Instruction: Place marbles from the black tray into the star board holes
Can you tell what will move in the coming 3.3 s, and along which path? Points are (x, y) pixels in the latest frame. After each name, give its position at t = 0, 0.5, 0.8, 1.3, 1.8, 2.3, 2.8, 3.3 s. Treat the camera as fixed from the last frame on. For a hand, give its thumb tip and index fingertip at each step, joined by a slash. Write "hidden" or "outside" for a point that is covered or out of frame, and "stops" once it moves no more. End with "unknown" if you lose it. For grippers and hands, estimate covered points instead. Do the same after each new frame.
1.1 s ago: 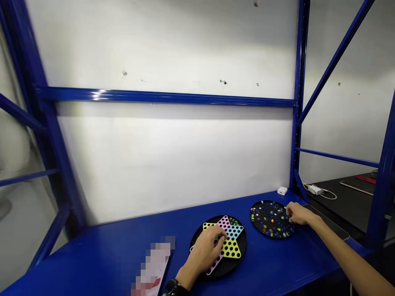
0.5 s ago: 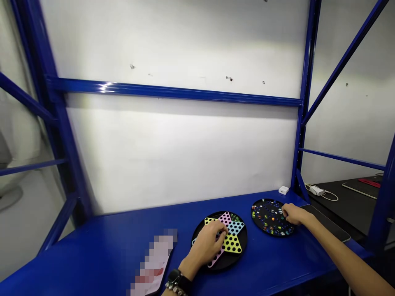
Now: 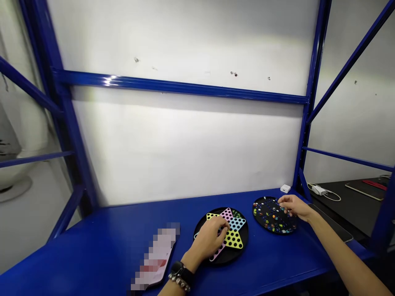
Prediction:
right hand: (279, 206)/(280, 203) (280, 196)/(282, 202) (286, 206)/(284, 204) (280, 191)/(281, 200) (273, 218)/(276, 220) (276, 217)/(281, 219) (278, 208)/(284, 218) unknown

